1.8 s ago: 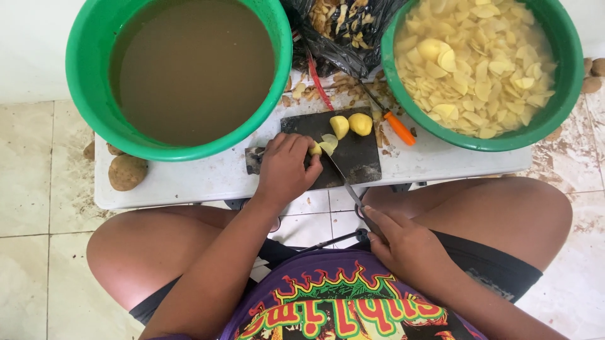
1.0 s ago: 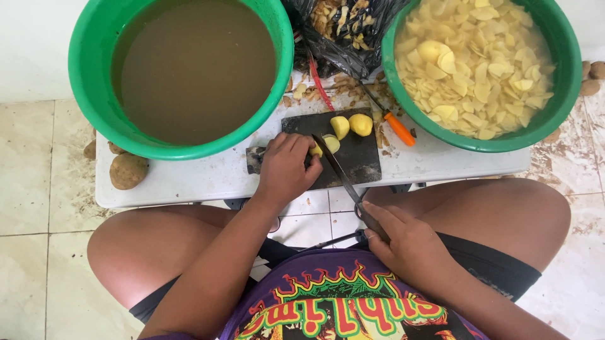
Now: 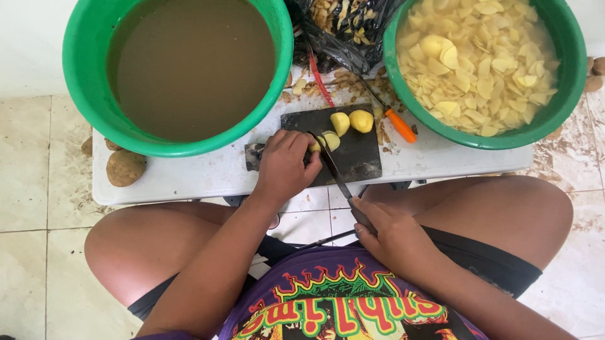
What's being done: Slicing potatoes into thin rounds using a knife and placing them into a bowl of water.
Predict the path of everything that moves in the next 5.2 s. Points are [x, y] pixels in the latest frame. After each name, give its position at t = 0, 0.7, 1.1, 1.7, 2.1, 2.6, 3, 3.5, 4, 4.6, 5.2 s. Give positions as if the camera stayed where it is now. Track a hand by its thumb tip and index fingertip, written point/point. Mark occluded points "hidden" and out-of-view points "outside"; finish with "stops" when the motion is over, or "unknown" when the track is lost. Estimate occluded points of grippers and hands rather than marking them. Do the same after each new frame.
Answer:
large kitchen knife: [344, 189] [351, 191] [349, 187] [388, 188] [372, 190] [365, 183] [513, 92] [527, 81] [370, 159] [364, 164] [353, 173]
bunch of thin potato slices: [330, 141] [330, 141] [330, 141] [330, 141] [331, 140] [329, 133] outside [474, 37] stops
left hand: [313, 153]/[311, 146] [316, 154]/[313, 141] [312, 153]/[311, 139] [313, 156]/[322, 141] [316, 156]/[326, 136] [311, 154]/[311, 128] [311, 156]/[310, 140] [311, 154]/[314, 138] [314, 152]/[312, 137] [312, 149]/[319, 133] [323, 159]/[312, 151]
right hand: [358, 229]/[355, 200] [369, 235]/[364, 204] [371, 237]/[365, 205] [425, 230]/[411, 206] [402, 220]/[389, 204] [395, 214]/[380, 196] [516, 156]/[519, 126] [544, 148]/[553, 108] [399, 201]/[395, 173] [387, 204]/[384, 178] [377, 216]/[374, 189]

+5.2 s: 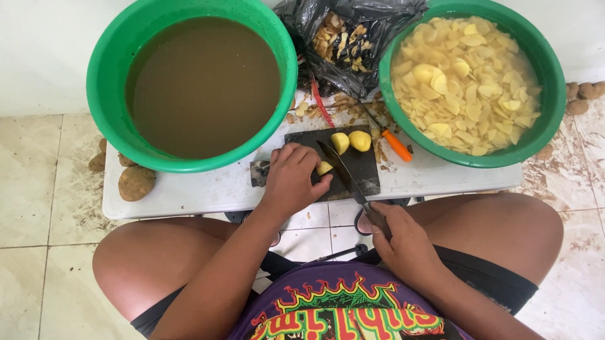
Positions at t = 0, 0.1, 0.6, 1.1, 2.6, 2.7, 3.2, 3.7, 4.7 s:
large kitchen knife: [354, 189] [354, 188] [350, 192] [345, 187] [352, 199] [351, 201] [353, 200] [351, 196] [352, 203]
right hand: [377, 230]/[374, 204] [379, 232]/[374, 205] [367, 232]/[366, 206] [361, 227]/[360, 200] [370, 247]/[369, 218] [368, 245]/[367, 217] [377, 246]/[372, 223] [369, 241]/[370, 214] [368, 246]/[367, 223]

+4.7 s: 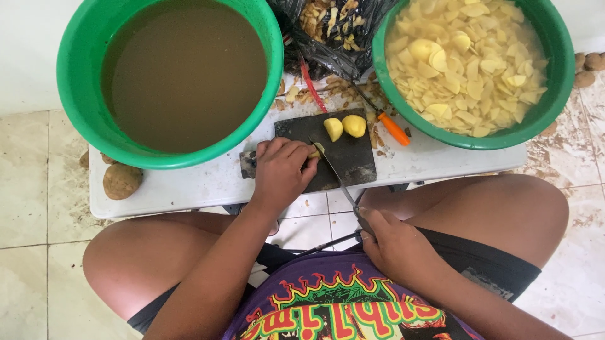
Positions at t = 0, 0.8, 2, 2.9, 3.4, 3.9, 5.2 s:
large kitchen knife: [347, 193] [346, 189] [347, 192] [358, 186] [387, 173] [373, 179] [346, 188]
peeled potato piece: [314, 153] [315, 153] [312, 153] [322, 167] [326, 153] [313, 154] [313, 155]
right hand: [365, 237]/[363, 213] [368, 236]/[366, 209] [373, 238]/[368, 215] [393, 227]/[369, 210] [401, 218]/[403, 193] [390, 224]/[392, 198] [366, 229]/[364, 202]

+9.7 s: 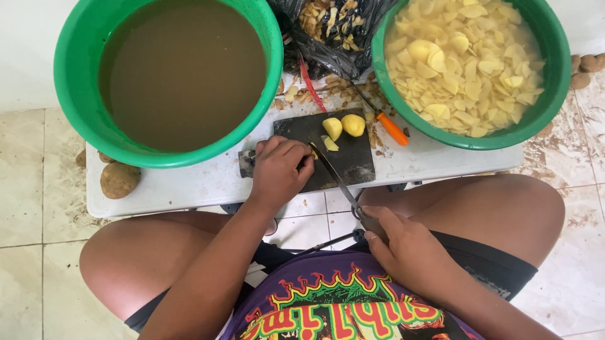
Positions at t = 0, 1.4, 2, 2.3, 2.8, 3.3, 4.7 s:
large kitchen knife: [347, 192] [366, 187] [361, 188] [360, 190] [366, 187] [373, 185] [353, 188]
left hand: [308, 155]/[309, 155] [310, 152]/[316, 151] [313, 156]/[318, 143] [323, 161]/[316, 155] [328, 174]/[317, 159] [330, 181]/[322, 191] [305, 161]/[308, 156]
right hand: [368, 237]/[366, 209] [388, 233]/[385, 207] [384, 236]/[383, 209] [385, 237]/[381, 211] [390, 235]/[388, 206] [395, 231]/[394, 203] [375, 233]/[371, 204]

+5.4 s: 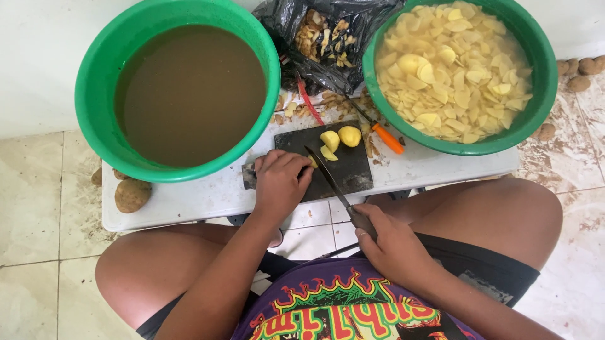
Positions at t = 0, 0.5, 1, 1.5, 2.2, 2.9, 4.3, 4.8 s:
right hand: [359, 232]/[357, 207] [361, 233]/[357, 209] [362, 234]/[359, 209] [368, 239]/[365, 212] [369, 243]/[367, 216] [368, 240]/[364, 214] [368, 242]/[365, 217] [363, 244]/[362, 224]

